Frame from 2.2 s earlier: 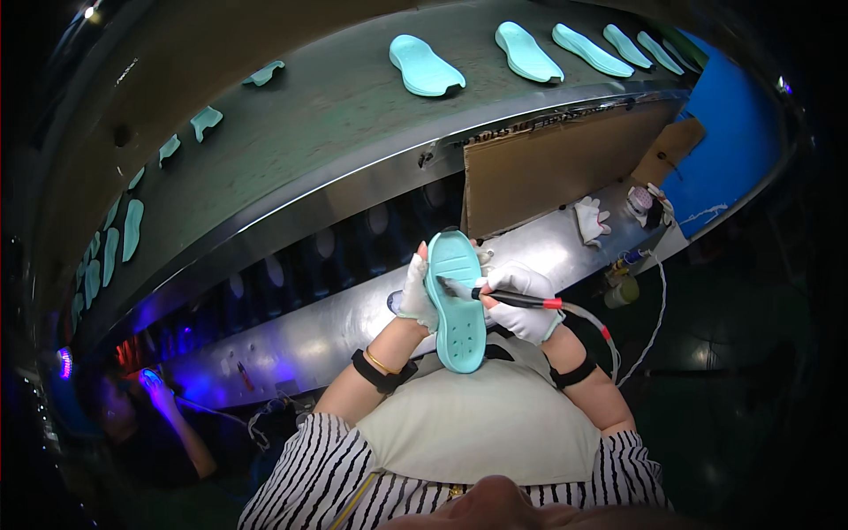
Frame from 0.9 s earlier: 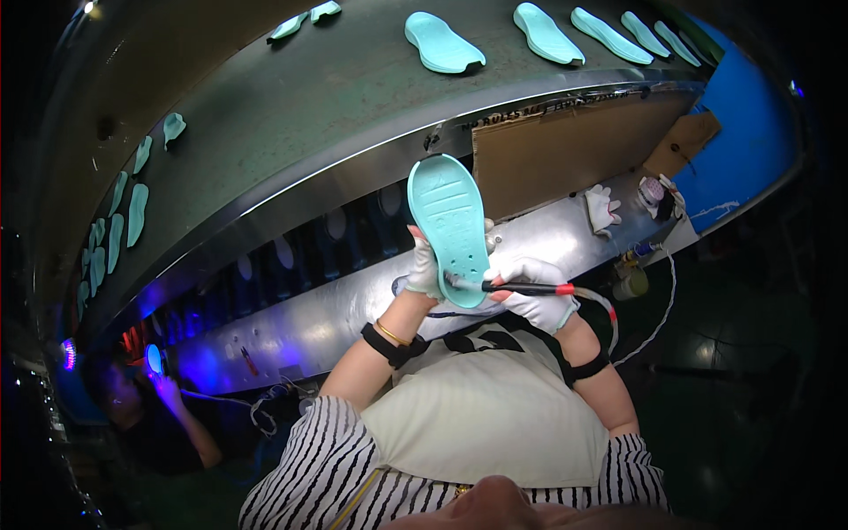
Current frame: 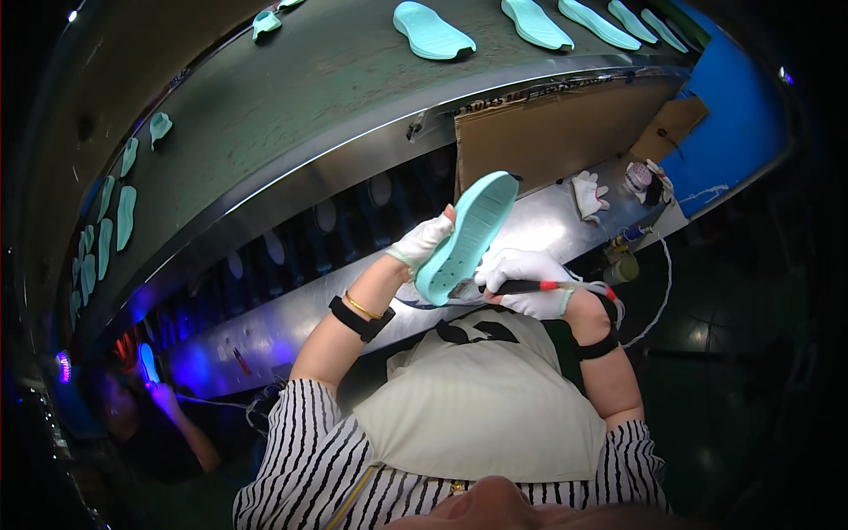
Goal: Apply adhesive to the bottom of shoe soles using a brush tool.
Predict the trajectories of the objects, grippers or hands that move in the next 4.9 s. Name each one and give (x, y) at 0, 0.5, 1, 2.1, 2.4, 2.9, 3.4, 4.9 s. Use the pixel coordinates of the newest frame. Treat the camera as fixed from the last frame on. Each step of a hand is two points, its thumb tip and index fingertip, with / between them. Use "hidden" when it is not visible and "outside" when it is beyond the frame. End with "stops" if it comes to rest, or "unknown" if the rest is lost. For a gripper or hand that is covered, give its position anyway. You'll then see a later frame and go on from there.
black and red glue brush: (514, 286) (537, 257) (530, 255) (513, 291) (512, 294) (517, 288) (515, 286) (535, 264)
turquoise shoe sole: (466, 238) (445, 253) (477, 263) (472, 222) (474, 218) (477, 213) (492, 232) (479, 235)
left hand: (450, 205)/(480, 231) (415, 221)/(462, 226) (442, 232)/(485, 234) (432, 220)/(488, 211) unknown
right hand: (497, 297)/(496, 291) (521, 260)/(525, 245) (502, 254)/(507, 243) (480, 294)/(488, 283) (482, 293)/(487, 285) (487, 292)/(491, 280) (491, 298)/(491, 283) (501, 264)/(504, 259)

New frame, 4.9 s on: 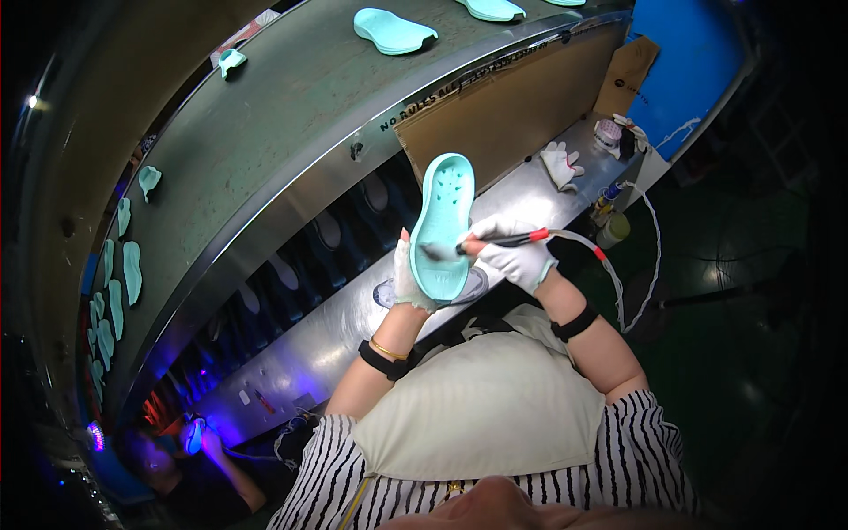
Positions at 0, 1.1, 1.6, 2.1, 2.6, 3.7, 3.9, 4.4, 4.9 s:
black and red glue brush: (501, 241) (496, 273) (555, 253) (549, 249) (500, 247) (460, 255) (465, 253) (450, 258) (473, 284)
turquoise shoe sole: (444, 227) (426, 226) (310, 83) (329, 76) stops
left hand: (400, 227)/(452, 218) (390, 228)/(432, 212) (291, 113)/(343, 83) (433, 302)/(440, 299) (446, 406)/(446, 408) (451, 403)/(446, 406) (426, 403)/(425, 406) (148, 301)/(130, 284) (156, 273)/(149, 278)
right hand: (467, 249)/(469, 243) (483, 277)/(482, 273) (532, 255)/(537, 250) (530, 257)/(536, 244) (485, 262)/(484, 250) (453, 272)/(447, 261) (454, 266)/(450, 257) (439, 270)/(437, 258) (460, 292)/(459, 279)

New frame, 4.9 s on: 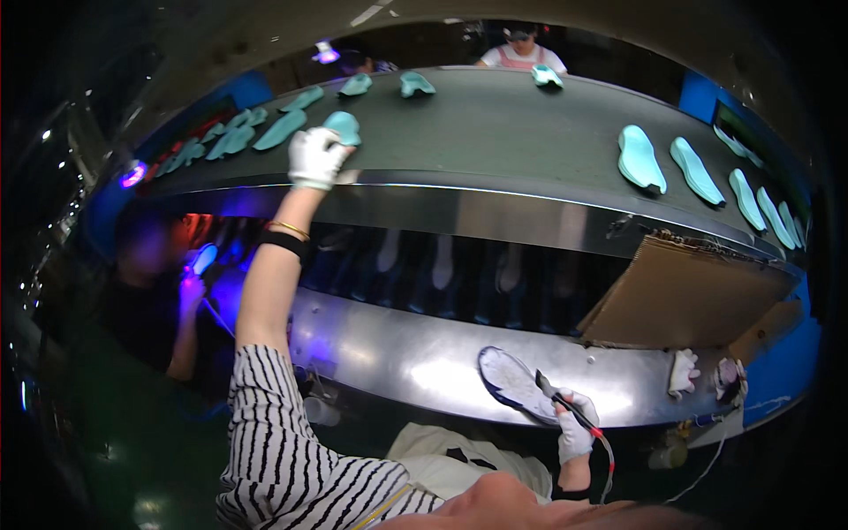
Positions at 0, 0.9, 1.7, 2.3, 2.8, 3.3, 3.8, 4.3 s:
black and red glue brush: (571, 408) (578, 439) (575, 429) (569, 433) (551, 421) (554, 416) (536, 434) (531, 448)
turquoise shoe sole: (339, 131) (358, 144) (447, 428) (497, 435) (490, 428) (483, 431) (503, 446) (490, 438)
left hand: (349, 147)/(338, 144) (364, 148)/(362, 142) (450, 357)/(486, 376) (480, 376)/(520, 391) (474, 371)/(510, 380) (463, 375)/(497, 381) (484, 392)/(523, 405) (477, 381)/(519, 398)
right hand: (557, 406)/(565, 396) (561, 437)/(567, 428) (559, 422)/(566, 417) (551, 426)/(556, 421) (536, 414)/(540, 409) (530, 412)/(536, 409) (519, 425)/(527, 419) (509, 443)/(513, 438)

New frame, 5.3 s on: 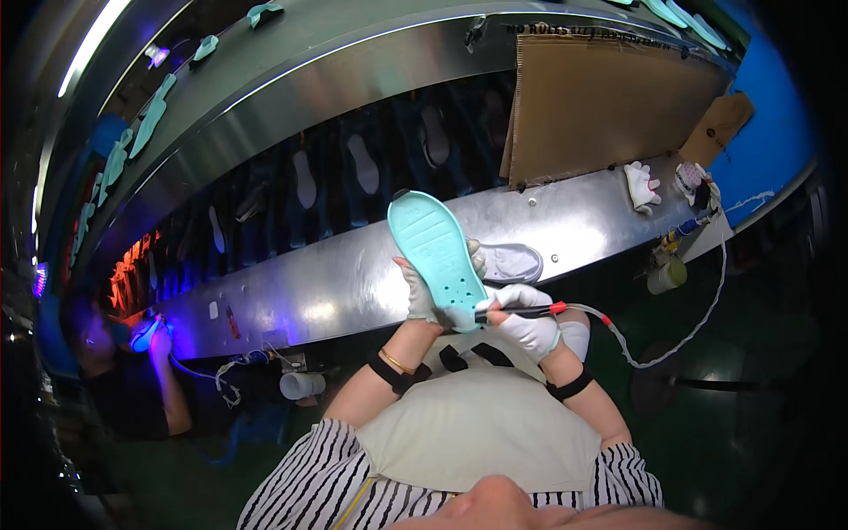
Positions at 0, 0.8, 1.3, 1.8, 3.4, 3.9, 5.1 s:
black and red glue brush: (519, 311) (503, 321) (530, 306) (556, 276) (541, 295) (528, 307) (524, 291)
turquoise shoe sole: (439, 260) (474, 273) (464, 256) (474, 281) (477, 248) (483, 239) (485, 248)
left hand: (389, 259)/(466, 237) (442, 241)/(490, 252) (444, 222)/(478, 242) (451, 269)/(489, 262) (422, 247)/(479, 234) (435, 237)/(489, 235) (449, 237)/(491, 243)
right hand: (485, 319)/(487, 312) (479, 341)/(483, 328) (505, 327)/(509, 316) (530, 268)/(535, 257) (508, 294)/(511, 286) (493, 314)/(501, 302) (494, 298)/(500, 288)

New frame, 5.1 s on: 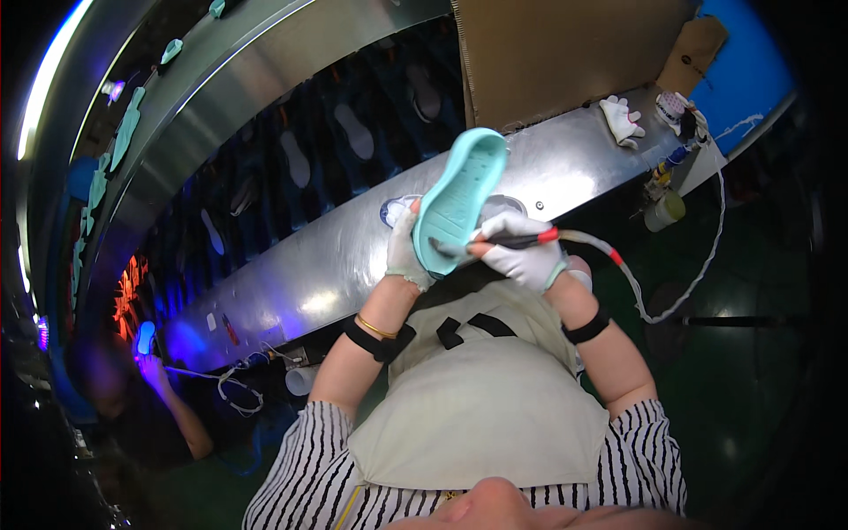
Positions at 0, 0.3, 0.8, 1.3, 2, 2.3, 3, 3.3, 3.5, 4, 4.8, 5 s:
black and red glue brush: (507, 241) (520, 227) (542, 181) (530, 222) (517, 258) (528, 189) (586, 208) (561, 208) (569, 208) (573, 209) (544, 199) (545, 186)
turquoise shoe sole: (457, 203) (455, 213) (459, 225) (443, 210) (433, 191) (439, 192) outside stops
turquoise shoe sole: (125, 138) (125, 138) (125, 138) (125, 138) (125, 138) (125, 138) (125, 138) (125, 138) (122, 133) (129, 129) (116, 143) (189, 152)
left hand: (418, 198)/(465, 198) (417, 220)/(451, 210) (424, 228)/(465, 214) (392, 215)/(443, 199) (390, 201)/(434, 180) (403, 204)/(436, 182) outside (165, 131)/(136, 112) (143, 154)/(136, 154) (152, 152)/(139, 136) (79, 173)/(85, 162) (94, 151)/(107, 154)
right hand: (477, 253)/(480, 242) (488, 223)/(493, 220) (507, 179)/(513, 175) (507, 224)/(510, 217) (494, 261)/(496, 255) (508, 173)/(500, 171) (572, 190)/(567, 190) (541, 194)/(539, 192) (555, 195)/(554, 191) (556, 194)/(556, 190) (520, 208)/(522, 187) (522, 194)/(524, 174)

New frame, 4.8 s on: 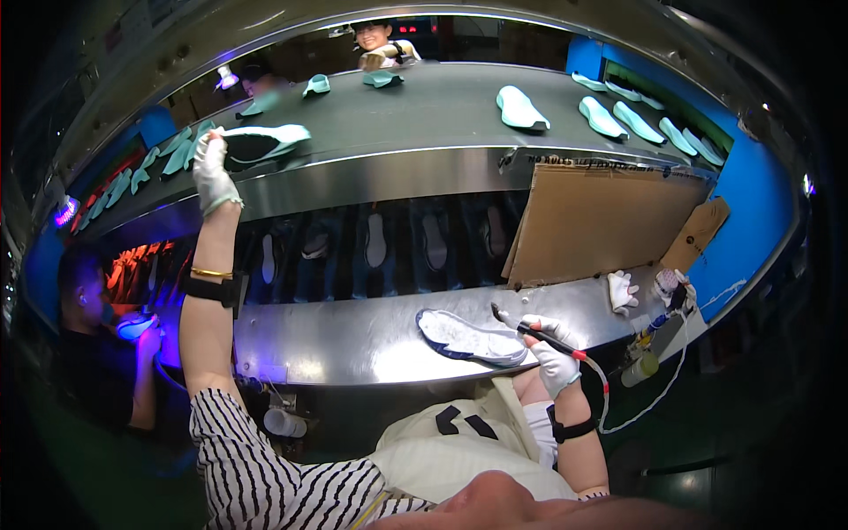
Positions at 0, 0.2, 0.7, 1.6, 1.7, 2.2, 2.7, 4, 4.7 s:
black and red glue brush: (546, 339) (549, 331) (554, 346) (520, 354) (507, 365) (518, 385) (512, 387) (509, 384) (537, 357)
turquoise shoe sole: (260, 142) (336, 203) (450, 377) (484, 367) (482, 369) (472, 378) (470, 334) (484, 343) (469, 352)
left hand: (213, 134)/(221, 130) (253, 136)/(261, 148) (431, 323)/(481, 337) (454, 324)/(484, 322) (450, 324)/(481, 323) (435, 339)/(484, 354) (437, 328)/(487, 334) (485, 319)/(500, 332) (446, 326)/(480, 337)
right hand: (527, 342)/(533, 328) (531, 333)/(537, 319) (537, 345)/(540, 335) (496, 353)/(500, 343) (490, 362)/(494, 351) (498, 385)/(499, 379) (493, 380)/(497, 375) (493, 392)/(494, 387) (514, 351)/(519, 344)

